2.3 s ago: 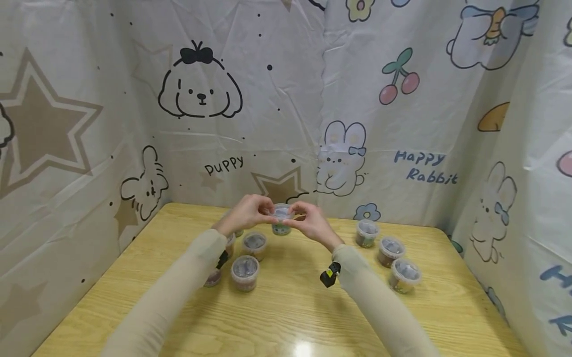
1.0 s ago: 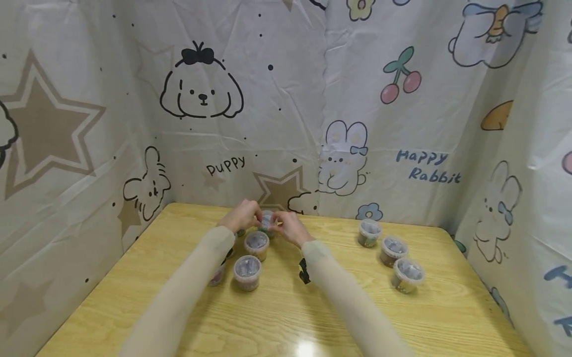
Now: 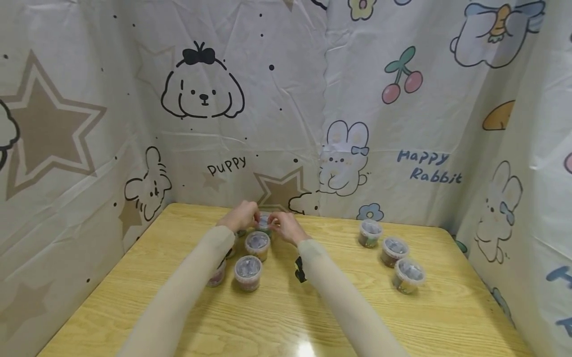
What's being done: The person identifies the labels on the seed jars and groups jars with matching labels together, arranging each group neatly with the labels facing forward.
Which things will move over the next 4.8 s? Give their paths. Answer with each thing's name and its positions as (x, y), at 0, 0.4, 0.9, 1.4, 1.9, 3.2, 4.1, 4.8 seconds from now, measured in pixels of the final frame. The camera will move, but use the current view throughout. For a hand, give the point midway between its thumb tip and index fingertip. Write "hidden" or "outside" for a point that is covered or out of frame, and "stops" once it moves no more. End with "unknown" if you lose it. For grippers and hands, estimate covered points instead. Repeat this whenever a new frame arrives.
left hand: (259, 225) (259, 224) (271, 220) (298, 222) (319, 227) (372, 258) (398, 271) (390, 268)
right hand: (269, 225) (269, 223) (284, 218) (305, 222) (331, 231) (394, 252) (413, 266) (404, 276)

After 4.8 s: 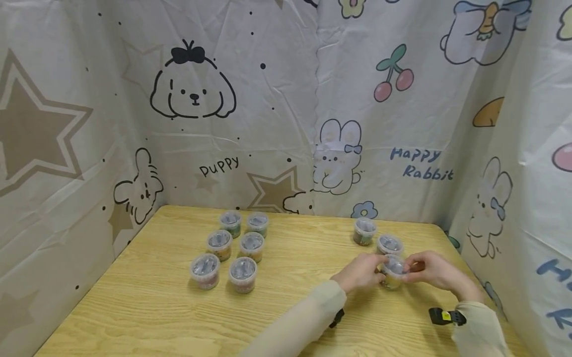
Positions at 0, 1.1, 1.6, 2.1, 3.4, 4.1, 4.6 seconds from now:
seed jar with yellow label: (394, 272) (351, 244) (336, 237) (327, 232) (309, 228) stops
left hand: (384, 266) (346, 238) (331, 229) (321, 225) (303, 221) stops
right hand: (398, 273) (357, 241) (344, 230) (334, 224) (316, 218) stops

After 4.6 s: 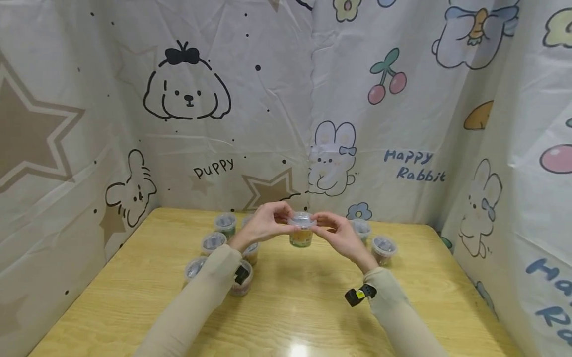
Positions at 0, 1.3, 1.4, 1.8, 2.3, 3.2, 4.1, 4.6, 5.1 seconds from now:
seed jar with yellow label: (301, 229) (299, 225) (298, 226) (292, 226) (287, 237) (283, 249) (281, 254) stops
left hand: (296, 223) (293, 220) (292, 219) (288, 221) (281, 232) (274, 247) (273, 251) (273, 252) (280, 242)
right hand: (310, 222) (306, 219) (304, 218) (299, 220) (294, 232) (287, 249) (286, 254) (285, 254) (293, 244)

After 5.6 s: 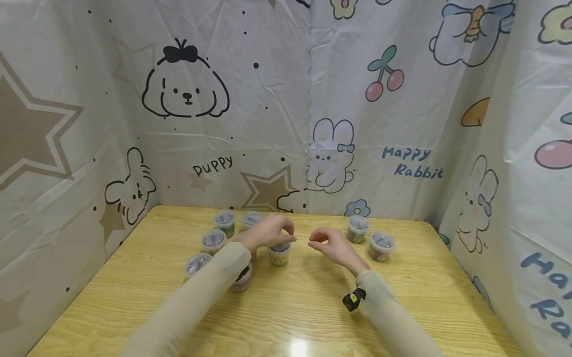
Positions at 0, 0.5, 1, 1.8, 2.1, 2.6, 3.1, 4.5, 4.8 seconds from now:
seed jar with purple label: (381, 246) (381, 246) (381, 246) (381, 246) (381, 246) (380, 246) (376, 245) (340, 230) (333, 228)
left hand: (294, 237) (314, 236) (331, 238) (358, 243) (364, 246) (372, 250) (367, 248) (334, 230) (326, 226)
right hand: (308, 240) (324, 238) (353, 231) (388, 231) (387, 236) (380, 242) (377, 247) (344, 230) (339, 224)

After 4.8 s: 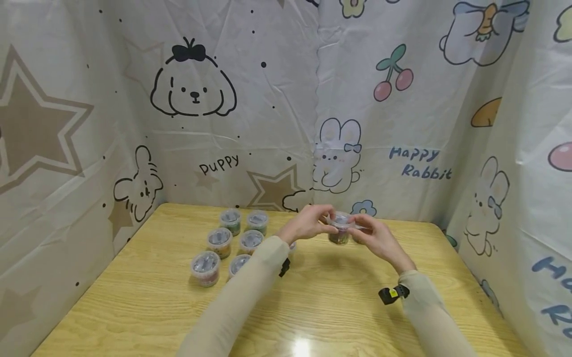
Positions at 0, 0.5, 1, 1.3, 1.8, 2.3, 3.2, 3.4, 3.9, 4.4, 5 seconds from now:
seed jar with purple label: (340, 228) (329, 228) (315, 228) (309, 230) (303, 228) (300, 228) (295, 232) (294, 233) (291, 238) (289, 235) (287, 236)
left hand: (332, 226) (322, 224) (307, 227) (300, 229) (294, 227) (292, 227) (289, 227) (288, 230) (284, 233) stops
right hand: (345, 225) (337, 224) (320, 225) (316, 226) (310, 225) (306, 223) (303, 227) (303, 228) (302, 233) (299, 231) (295, 233)

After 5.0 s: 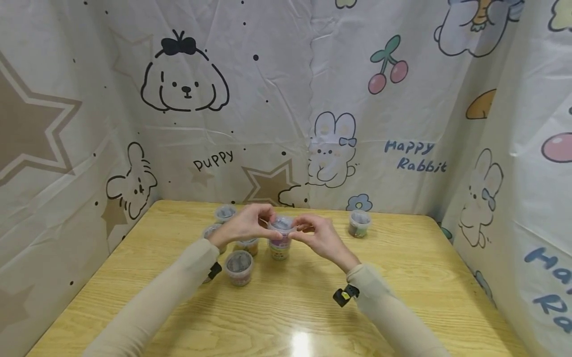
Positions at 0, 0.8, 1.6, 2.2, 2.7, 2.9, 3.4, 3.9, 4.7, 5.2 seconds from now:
seed jar with purple label: (282, 232) (279, 245) (274, 266) (273, 270) stops
left hand: (277, 229) (273, 244) (267, 266) (265, 270) (266, 270) (265, 271) (270, 262) (295, 244) (327, 228) (340, 227)
right hand: (289, 229) (288, 245) (283, 270) (281, 273) (282, 274) (282, 274) (289, 255) (309, 241) (335, 230) (351, 225)

